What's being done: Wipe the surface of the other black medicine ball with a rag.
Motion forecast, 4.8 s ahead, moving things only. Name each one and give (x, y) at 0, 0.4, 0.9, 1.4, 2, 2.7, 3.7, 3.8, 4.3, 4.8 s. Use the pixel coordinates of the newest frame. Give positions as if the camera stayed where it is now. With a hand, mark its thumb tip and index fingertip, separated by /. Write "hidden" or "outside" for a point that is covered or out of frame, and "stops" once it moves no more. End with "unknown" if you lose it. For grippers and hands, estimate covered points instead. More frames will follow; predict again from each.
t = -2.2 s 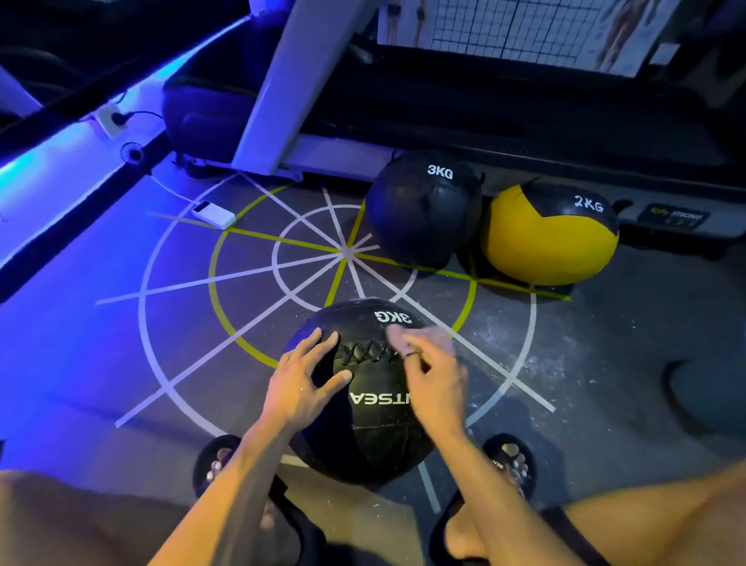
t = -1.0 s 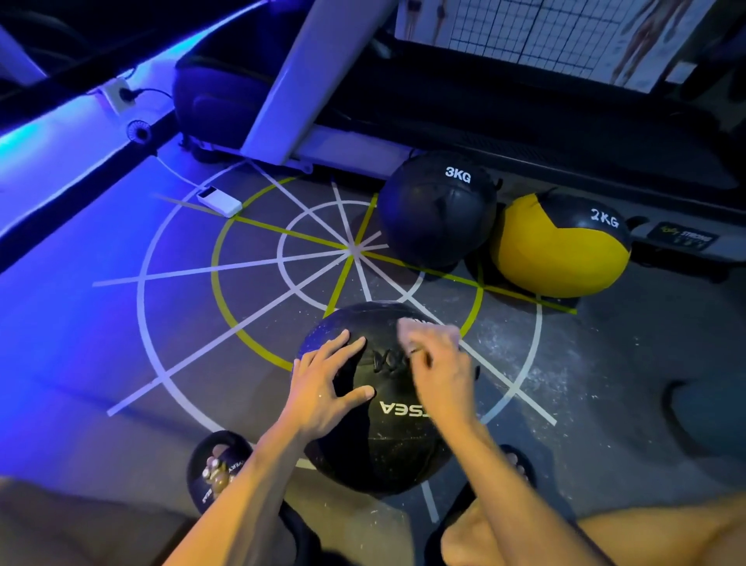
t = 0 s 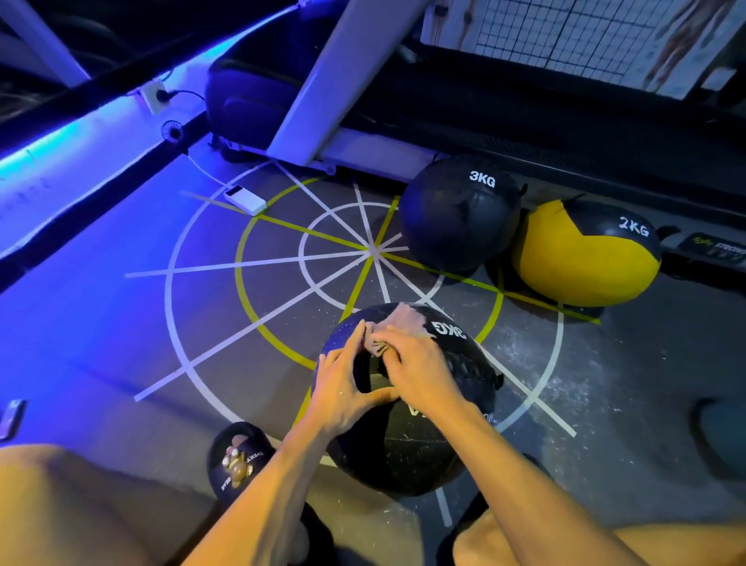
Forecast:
black 3KG medicine ball: (406, 399) (405, 399) (405, 399) (405, 398) (408, 394) (416, 389) (407, 386) (404, 388) (384, 397) (379, 406)
small pink rag: (395, 326) (397, 318) (386, 330) (413, 343) (377, 377) (430, 411) (439, 385) (431, 388) (414, 385) (427, 364)
left hand: (402, 391)/(371, 321) (398, 385)/(360, 315) (398, 385)/(366, 318) (399, 381)/(370, 321) (386, 367)/(375, 313) (413, 373)/(389, 315) (384, 369)/(369, 321) (379, 371)/(363, 323) (377, 390)/(358, 334) (372, 410)/(352, 350)
right hand: (391, 341)/(371, 333) (407, 315)/(392, 321) (393, 341)/(379, 342) (410, 355)/(398, 346) (387, 374)/(368, 356) (433, 412)/(421, 423) (421, 404)/(417, 376) (425, 413)/(416, 385) (404, 417)/(392, 383) (441, 382)/(426, 370)

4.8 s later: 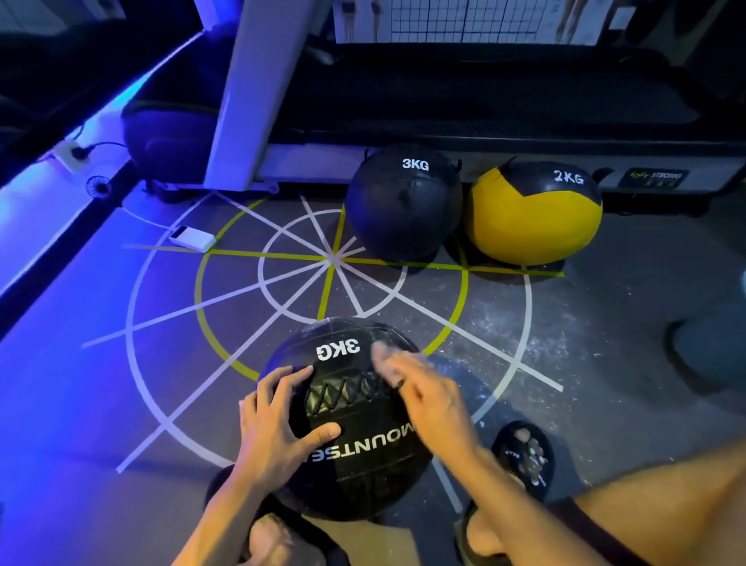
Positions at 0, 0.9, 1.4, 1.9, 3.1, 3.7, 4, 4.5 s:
black 3KG medicine ball: (347, 418) (346, 417) (352, 419) (356, 421) (365, 422) (372, 418) (368, 415) (351, 410)
small pink rag: (388, 363) (362, 367) (402, 336) (411, 336) (315, 363) (310, 353) (329, 333) (348, 354)
left hand: (339, 425)/(311, 367) (344, 424)/(315, 366) (352, 434)/(322, 374) (365, 435)/(341, 375) (322, 427)/(316, 403) (338, 412)/(331, 393) (329, 410)/(320, 385) (294, 410)/(287, 389)
right hand: (405, 377)/(388, 369) (379, 380)/(357, 375) (413, 344)/(398, 335) (426, 348)/(413, 331) (314, 385)/(287, 389) (321, 361)/(298, 376) (336, 336)/(319, 348) (355, 372)/(329, 374)

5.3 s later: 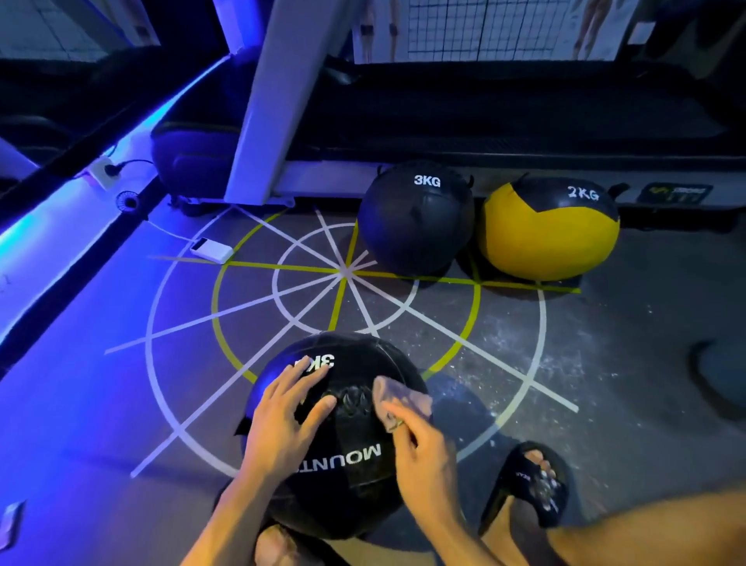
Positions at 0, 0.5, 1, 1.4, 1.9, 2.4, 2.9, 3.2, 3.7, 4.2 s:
black 3KG medicine ball: (336, 434) (332, 430) (331, 430) (334, 419) (346, 409) (359, 411) (362, 405) (366, 400) stops
small pink rag: (399, 401) (385, 406) (413, 394) (385, 396) (343, 412) (344, 408) (433, 381) (433, 378) (422, 385) (395, 415)
left hand: (331, 397)/(327, 365) (317, 391)/(313, 363) (311, 387)/(308, 359) (325, 385)/(315, 344) (349, 366)/(338, 331) (357, 362)/(359, 339) (371, 347)/(362, 327) (372, 340)/(362, 322) (382, 331)/(369, 316) (379, 332)/(368, 317)
right hand: (398, 424)/(385, 401) (379, 430)/(366, 405) (430, 381)/(423, 374) (382, 405)/(370, 400) (350, 417)/(339, 408) (349, 419)/(340, 415) (436, 376)/(426, 374) (438, 381)/(429, 374) (435, 401)/(419, 396) (405, 434)/(386, 421)

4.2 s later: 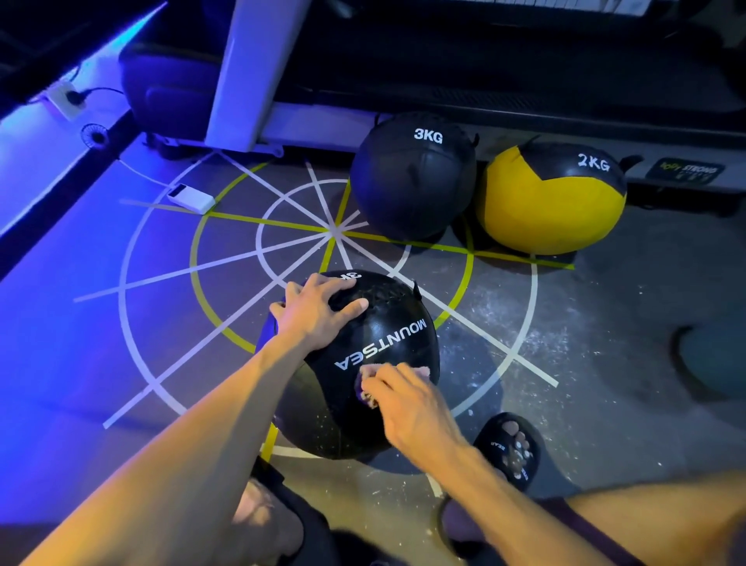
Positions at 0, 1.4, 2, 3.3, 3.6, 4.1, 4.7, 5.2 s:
black 3KG medicine ball: (349, 364) (351, 363) (349, 363) (345, 367) (347, 368) (351, 367) (365, 358) (379, 355)
small pink rag: (375, 384) (362, 395) (373, 387) (406, 334) (351, 389) (401, 358) (436, 371) (442, 342)
left hand: (364, 297)/(353, 280) (355, 322)/(341, 278) (352, 319)/(332, 279) (344, 327)/(314, 287) (334, 324)/(295, 299) (335, 352)/(313, 288) (375, 350)/(337, 289) (351, 335)/(360, 302)
right hand: (383, 404)/(365, 390) (370, 411)/(348, 412) (391, 397)/(374, 400) (413, 344)/(408, 339) (366, 398)/(352, 396) (402, 368)/(400, 360) (434, 376)/(430, 369) (440, 340)/(433, 336)

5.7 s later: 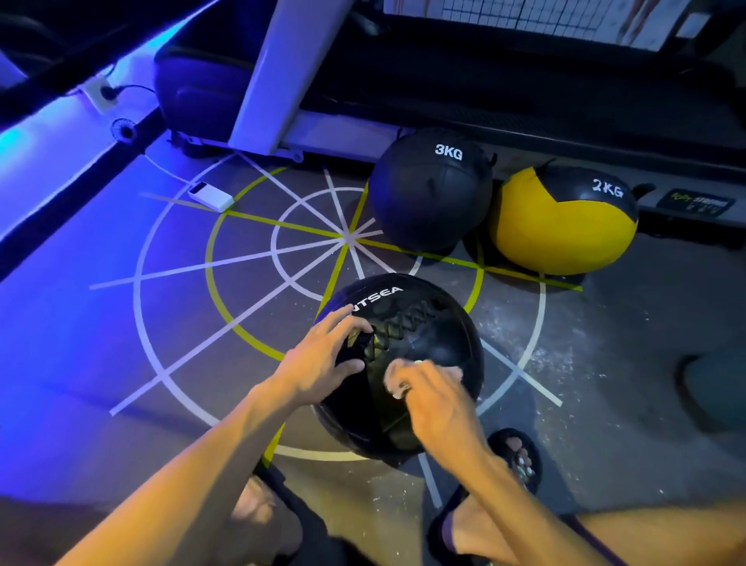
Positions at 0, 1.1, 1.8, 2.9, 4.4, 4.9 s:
black 3KG medicine ball: (397, 365) (392, 383) (395, 389) (412, 393) (349, 440) (335, 422)
small pink rag: (408, 376) (453, 341) (377, 313) (435, 303) (396, 335) (344, 325)
left hand: (362, 362)/(371, 330) (378, 400)/(375, 361) (388, 415)/(384, 366) (359, 439)/(360, 460) (333, 436)/(314, 384) (325, 409)/(310, 363)
right hand: (419, 387)/(401, 384) (453, 330)/(446, 327) (382, 326)/(369, 325) (445, 311)/(438, 310) (408, 344)/(395, 331) (343, 331)/(325, 321)

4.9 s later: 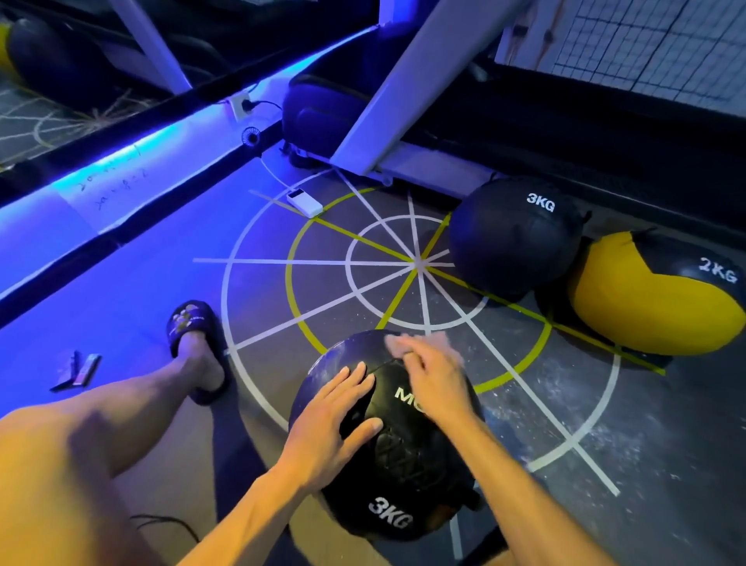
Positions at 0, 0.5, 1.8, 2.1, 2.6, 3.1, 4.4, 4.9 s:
black 3KG medicine ball: (387, 434) (373, 437) (372, 440) (388, 441) (391, 438) (394, 434) (392, 449) (341, 405)
small pink rag: (411, 345) (376, 345) (385, 337) (399, 334) (368, 348) (379, 355) (419, 363) (419, 368)
left hand: (382, 419)/(373, 372) (373, 432)/(369, 384) (364, 434)/(365, 400) (387, 437)/(395, 404) (401, 437)/(405, 408) (399, 436)/(408, 397) (363, 400)/(367, 425) (364, 381)/(351, 415)
right hand: (410, 351)/(394, 337) (373, 352)/(354, 350) (388, 343)/(371, 335) (405, 333)/(388, 332) (361, 369)/(343, 379) (384, 371)/(358, 370) (420, 376)/(409, 357) (419, 387)/(416, 359)

